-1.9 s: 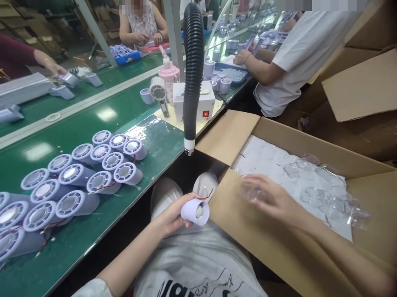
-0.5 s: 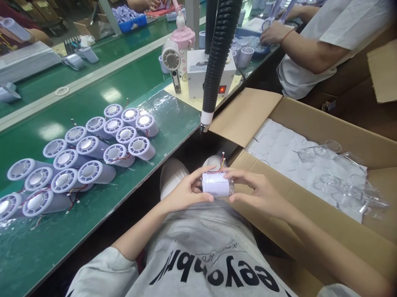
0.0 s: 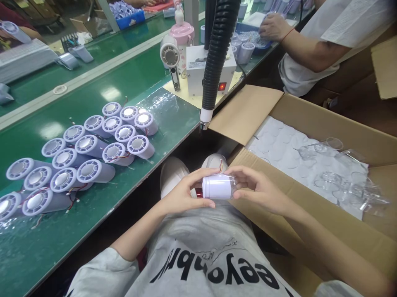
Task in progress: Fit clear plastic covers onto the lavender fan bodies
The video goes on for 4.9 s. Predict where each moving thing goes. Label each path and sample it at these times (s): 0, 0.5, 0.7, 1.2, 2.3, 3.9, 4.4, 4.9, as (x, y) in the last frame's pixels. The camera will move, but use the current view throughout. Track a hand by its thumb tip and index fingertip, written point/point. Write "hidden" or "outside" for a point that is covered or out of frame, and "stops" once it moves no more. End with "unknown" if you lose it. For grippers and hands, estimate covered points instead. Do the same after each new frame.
lavender fan body: (216, 187) (217, 188) (217, 189) (219, 190) (222, 192) (122, 82) stops
lavender fan body: (146, 123) (146, 123) (146, 123) (146, 123) (146, 123) (165, 136) (207, 181) (211, 184)
clear plastic cover: hidden hidden hidden hidden hidden (255, 176) (224, 178) (224, 184)
left hand: (216, 209)/(220, 170) (216, 210)/(221, 171) (216, 212)/(221, 171) (216, 215)/(222, 174) (218, 210)/(221, 171) (156, 114)/(167, 128) (212, 177)/(214, 166) (216, 206)/(217, 172)
right hand: (229, 194)/(224, 175) (230, 181)/(224, 178) (229, 175)/(225, 182) (226, 168)/(219, 196) (229, 205)/(219, 182) (256, 174)/(245, 161) (218, 187)/(218, 189) (223, 179)/(222, 190)

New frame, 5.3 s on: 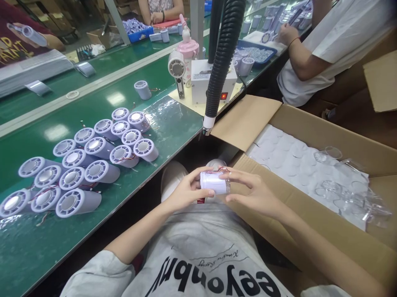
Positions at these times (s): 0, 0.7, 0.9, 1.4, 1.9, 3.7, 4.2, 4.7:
lavender fan body: (213, 183) (218, 190) (218, 192) (219, 193) (219, 195) hidden (128, 91) (128, 91)
lavender fan body: (139, 121) (139, 121) (139, 121) (139, 121) (139, 121) (139, 121) (138, 121) (166, 144)
clear plastic cover: (226, 184) (232, 189) (232, 191) (234, 194) (234, 195) hidden hidden hidden
left hand: (215, 194)/(215, 169) (216, 211)/(220, 173) (215, 214)/(221, 175) (216, 215)/(222, 176) (216, 215)/(223, 180) unknown
right hand: (224, 198)/(219, 178) (229, 200)/(224, 180) (229, 192)/(224, 180) (230, 179)/(227, 187) (226, 173)/(220, 198) unknown

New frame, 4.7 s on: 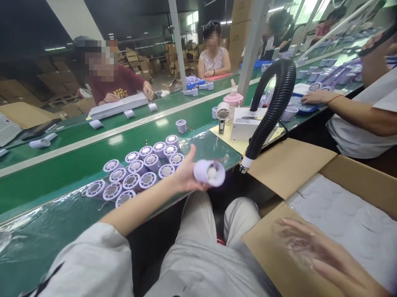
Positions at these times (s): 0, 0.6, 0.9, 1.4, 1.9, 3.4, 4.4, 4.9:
lavender fan body: (209, 172) (230, 230) (236, 238) (237, 231) (239, 227) (254, 241) (242, 181) (243, 200)
clear plastic cover: (293, 244) (277, 224) (257, 234) (255, 235) (257, 235) (270, 246) (250, 188) (257, 205)
left hand: (202, 146)/(216, 171) (238, 220)/(245, 225) (243, 225)/(249, 232) (243, 223)/(245, 227) (249, 242)/(249, 219) (248, 265)/(258, 222) (242, 184)/(240, 169) (238, 212)/(236, 186)
right hand: (294, 249)/(276, 223) (276, 235)/(261, 213) (261, 250)/(245, 231) (250, 242)/(243, 228) (249, 239)/(253, 247) (268, 256)/(262, 230) (254, 187)/(248, 181) (255, 208)/(251, 194)

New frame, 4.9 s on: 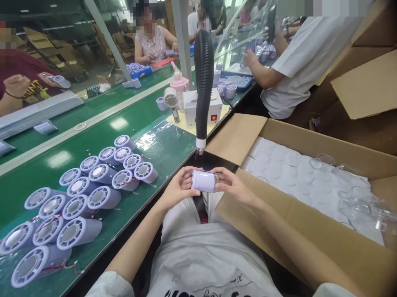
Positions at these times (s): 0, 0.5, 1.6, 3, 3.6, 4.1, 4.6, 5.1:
lavender fan body: (203, 181) (219, 194) (234, 207) (214, 200) (217, 207) (219, 209) (220, 212) (217, 208)
clear plastic cover: (215, 181) (266, 195) hidden hidden hidden hidden hidden hidden
clear plastic cover: hidden hidden (361, 200) (228, 203) (232, 207) (234, 209) (236, 213) (233, 209)
left hand: (201, 194)/(196, 171) (207, 208)/(203, 187) (222, 197)/(224, 199) (219, 213)/(218, 187) (220, 233)/(221, 189) (220, 235)/(222, 192) (220, 241)/(224, 196) (220, 227)/(220, 194)
right hand: (213, 185)/(211, 173) (279, 202)/(275, 189) (359, 179)/(344, 195) (228, 213)/(220, 197) (231, 218)/(224, 196) (232, 204)/(228, 199) (231, 193)/(226, 211) (236, 213)/(222, 196)

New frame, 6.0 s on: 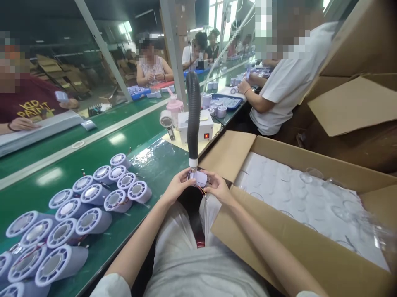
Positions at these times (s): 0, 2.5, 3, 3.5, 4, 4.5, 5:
lavender fan body: (198, 178) (123, 144) stops
lavender fan body: (120, 162) (107, 165) (155, 195) (194, 219) (196, 222) (203, 229) (206, 223)
clear plastic cover: hidden hidden hidden (211, 218) (210, 222) (218, 228) (220, 223)
left hand: (197, 179)/(197, 169) (126, 156)/(120, 160) (153, 174)/(165, 183) (204, 226)/(201, 207) (200, 224)/(199, 207) (205, 249)/(205, 209) (208, 243)/(208, 204)

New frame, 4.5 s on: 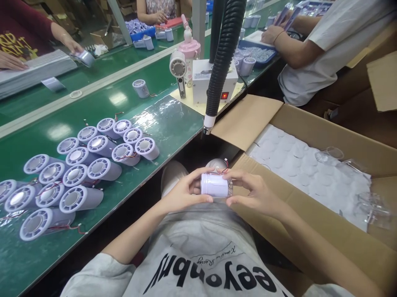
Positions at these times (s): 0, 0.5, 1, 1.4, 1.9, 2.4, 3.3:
lavender fan body: (214, 186) (217, 181) (218, 188) (218, 191) (218, 193) (217, 193) (219, 200)
clear plastic cover: (228, 187) (231, 183) (232, 189) (233, 191) (233, 194) (233, 194) (237, 204)
left hand: (213, 203)/(216, 170) (215, 199)/(219, 165) (214, 210)/(222, 172) (214, 213)/(221, 174) (212, 216)/(221, 176) (214, 212)/(221, 179) (214, 224)/(220, 184)
right hand: (225, 204)/(222, 180) (227, 195)/(226, 175) (231, 198)/(227, 179) (232, 186)/(227, 181) (231, 175)/(225, 190) (229, 174)/(212, 198) (234, 221)/(238, 193)

